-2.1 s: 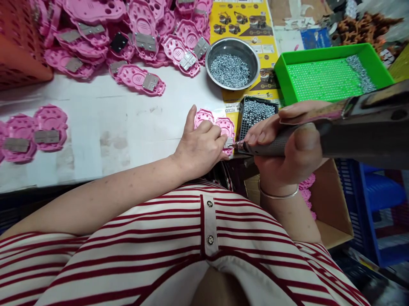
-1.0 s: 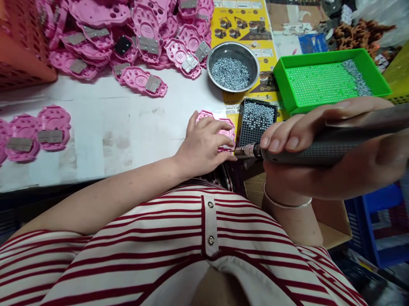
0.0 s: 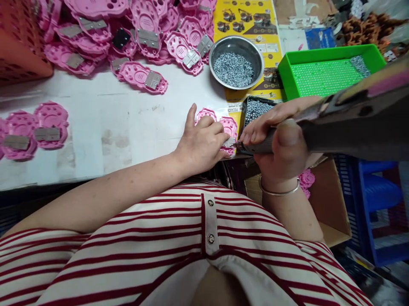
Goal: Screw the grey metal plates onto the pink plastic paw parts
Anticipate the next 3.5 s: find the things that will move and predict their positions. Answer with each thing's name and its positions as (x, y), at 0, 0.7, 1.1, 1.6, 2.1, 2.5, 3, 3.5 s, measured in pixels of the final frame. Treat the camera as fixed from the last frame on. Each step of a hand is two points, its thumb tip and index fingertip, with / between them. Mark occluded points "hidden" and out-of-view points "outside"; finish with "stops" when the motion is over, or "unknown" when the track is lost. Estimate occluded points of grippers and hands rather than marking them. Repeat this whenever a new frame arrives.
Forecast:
grey electric screwdriver: (364, 128) (402, 122) (395, 118) (360, 148) (329, 137) (320, 136) (381, 130) (396, 118)

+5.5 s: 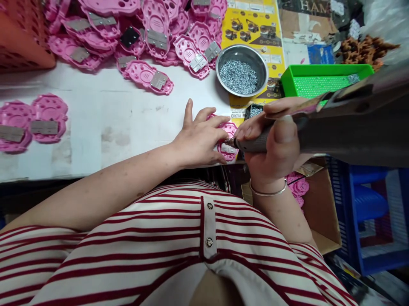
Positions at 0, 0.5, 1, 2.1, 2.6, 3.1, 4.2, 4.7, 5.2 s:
grey electric screwdriver: hidden hidden (340, 133) (344, 159) (337, 156) (344, 163) (322, 155) stops
left hand: (227, 157)/(228, 143) (227, 156)/(229, 143) (224, 156)/(226, 134) (214, 139)/(214, 137) (210, 138)/(209, 145) (208, 136)/(214, 140) (206, 139)/(212, 136) (207, 140)/(212, 140) (205, 145)/(211, 143)

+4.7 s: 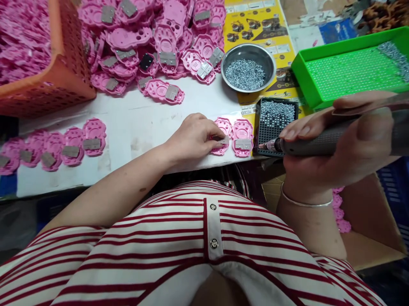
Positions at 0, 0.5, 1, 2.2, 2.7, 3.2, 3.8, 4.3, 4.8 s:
grey electric screwdriver: (345, 138) (345, 139) (394, 111) (357, 114) (341, 110) (319, 105) hidden hidden hidden
right hand: (372, 107)/(346, 98) (376, 119)/(343, 103) outside/(380, 68) outside/(382, 66) unknown

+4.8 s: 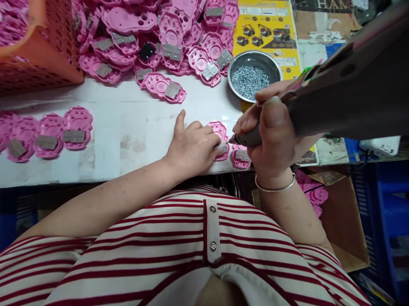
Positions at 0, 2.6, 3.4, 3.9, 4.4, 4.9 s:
grey electric screwdriver: hidden hidden (323, 118) (314, 106) (362, 121) (407, 135)

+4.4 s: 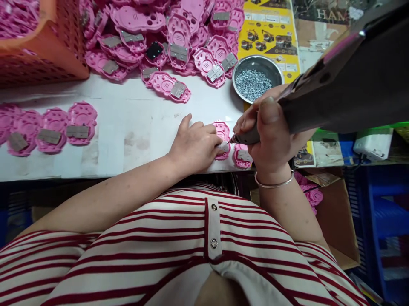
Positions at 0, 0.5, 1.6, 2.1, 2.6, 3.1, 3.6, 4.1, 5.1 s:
grey electric screwdriver: (359, 127) (397, 141) (367, 149) (329, 144) (344, 143) (361, 142) (402, 139) (400, 140) (329, 143)
left hand: (220, 145)/(218, 146) (222, 145)/(221, 146) (222, 158)/(219, 146) (223, 154)/(223, 144) (222, 153)/(221, 145) (222, 153)/(221, 145) (221, 156)/(221, 144) (220, 156)/(221, 144) (225, 156)/(223, 140)

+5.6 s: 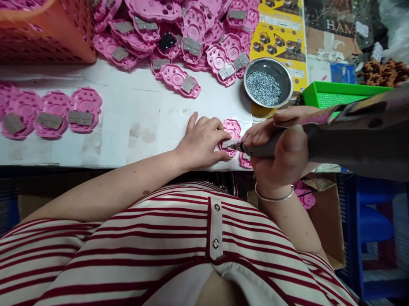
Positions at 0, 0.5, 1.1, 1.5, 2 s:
grey electric screwdriver: (326, 140) (321, 134) (360, 165) (362, 169) (355, 163)
left hand: (230, 155)/(227, 142) (228, 150)/(229, 140) (234, 153)/(235, 151) (234, 157)/(234, 155) (235, 156)/(236, 147)
right hand: (284, 129)/(267, 111) (264, 125)/(253, 120) (386, 143)/(344, 123) (387, 151)/(347, 132) (383, 145)/(339, 128)

